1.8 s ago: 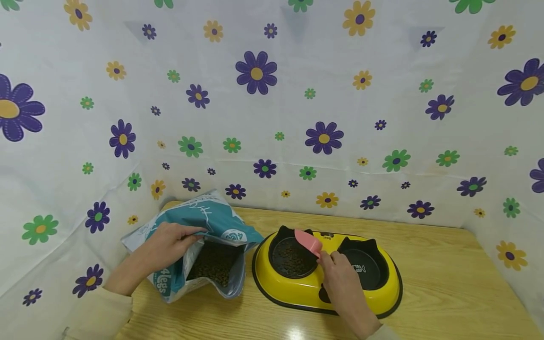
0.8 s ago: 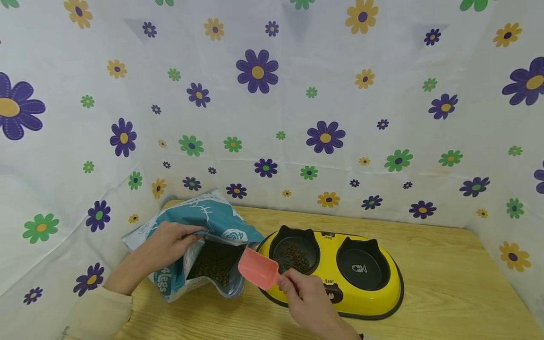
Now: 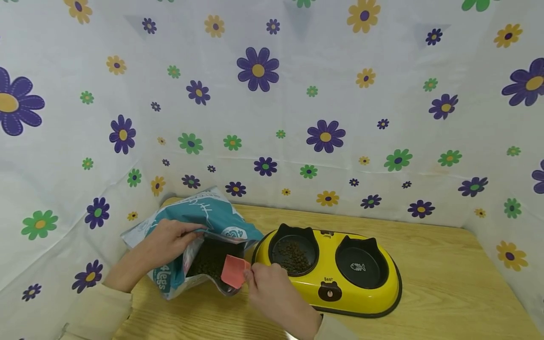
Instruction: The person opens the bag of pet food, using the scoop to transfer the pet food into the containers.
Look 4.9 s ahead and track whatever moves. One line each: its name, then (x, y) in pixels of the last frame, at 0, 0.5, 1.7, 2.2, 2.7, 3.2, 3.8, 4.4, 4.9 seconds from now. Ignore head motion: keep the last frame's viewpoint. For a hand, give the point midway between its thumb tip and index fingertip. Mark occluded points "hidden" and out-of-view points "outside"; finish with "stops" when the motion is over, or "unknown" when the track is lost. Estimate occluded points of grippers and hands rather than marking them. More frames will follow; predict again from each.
pink plastic scoop: (235, 272) (230, 270) (233, 275) (233, 275) (235, 275) (236, 274) (236, 275) (257, 269) (293, 250)
left hand: (201, 227) (199, 227) (205, 240) (203, 236) stops
right hand: (242, 272) (232, 271) (235, 273) (234, 276) (239, 278) (242, 279) (243, 283) (263, 278) (292, 263)

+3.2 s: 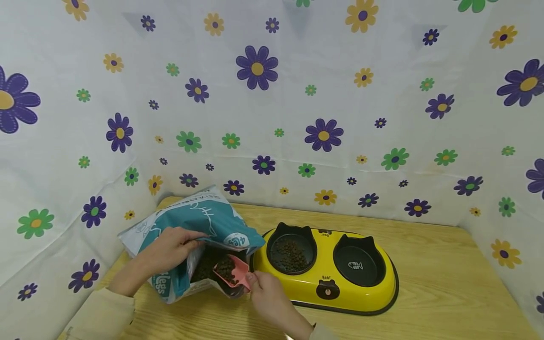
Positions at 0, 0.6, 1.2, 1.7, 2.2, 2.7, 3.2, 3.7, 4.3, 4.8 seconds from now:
pink plastic scoop: (234, 272) (234, 273) (256, 267) (291, 248) (306, 246) (304, 248) (307, 244) (309, 240) (314, 239) (307, 237)
right hand: (241, 276) (241, 280) (261, 276) (290, 261) (303, 258) (300, 257) (301, 256) (306, 253) stops

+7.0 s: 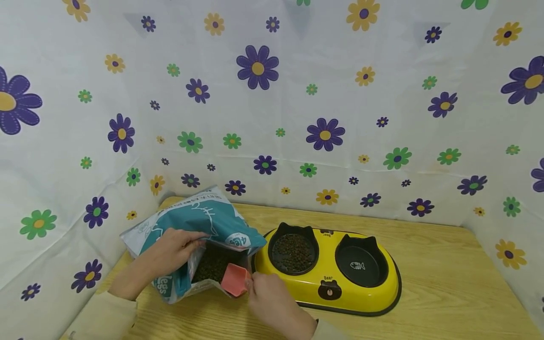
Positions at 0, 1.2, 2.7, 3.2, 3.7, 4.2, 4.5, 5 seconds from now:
pink plastic scoop: (236, 280) (227, 277) (247, 273) (278, 256) (302, 248) stops
right hand: (241, 283) (230, 277) (257, 277) (284, 266) (304, 260) (302, 256) (298, 258) (297, 260)

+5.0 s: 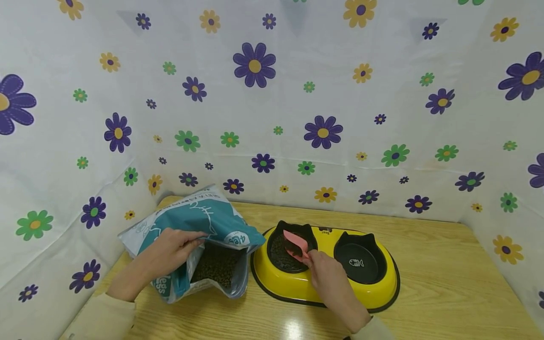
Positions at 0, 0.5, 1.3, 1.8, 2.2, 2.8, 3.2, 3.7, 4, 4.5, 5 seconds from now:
pink plastic scoop: (298, 246) (300, 243) (298, 244) (271, 261) (253, 274) (237, 277) (234, 278) (228, 276) (227, 275) stops
right hand: (296, 258) (301, 256) (300, 256) (278, 270) (261, 278) (245, 280) (237, 280) (232, 274) (230, 274) (228, 275) (233, 273)

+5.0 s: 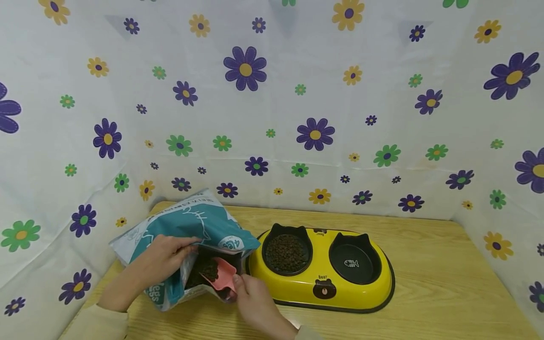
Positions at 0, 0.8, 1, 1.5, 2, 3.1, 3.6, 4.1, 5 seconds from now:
pink plastic scoop: (222, 276) (225, 275) (227, 273) (254, 258) (296, 240) (309, 239) (306, 238) (299, 246) (241, 278)
right hand: (228, 278) (234, 281) (238, 281) (260, 269) (295, 253) (307, 255) (313, 255) (300, 256) (249, 282)

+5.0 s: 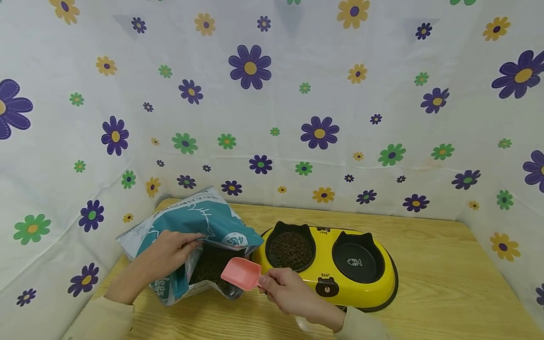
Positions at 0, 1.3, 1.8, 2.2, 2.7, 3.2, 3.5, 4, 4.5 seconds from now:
pink plastic scoop: (244, 275) (228, 278) (225, 277) (225, 278) (225, 278) (225, 280) (225, 279) (224, 276) (224, 271)
right hand: (252, 278) (231, 278) (228, 277) (229, 277) (231, 277) (228, 280) (229, 278) (228, 276) (233, 274)

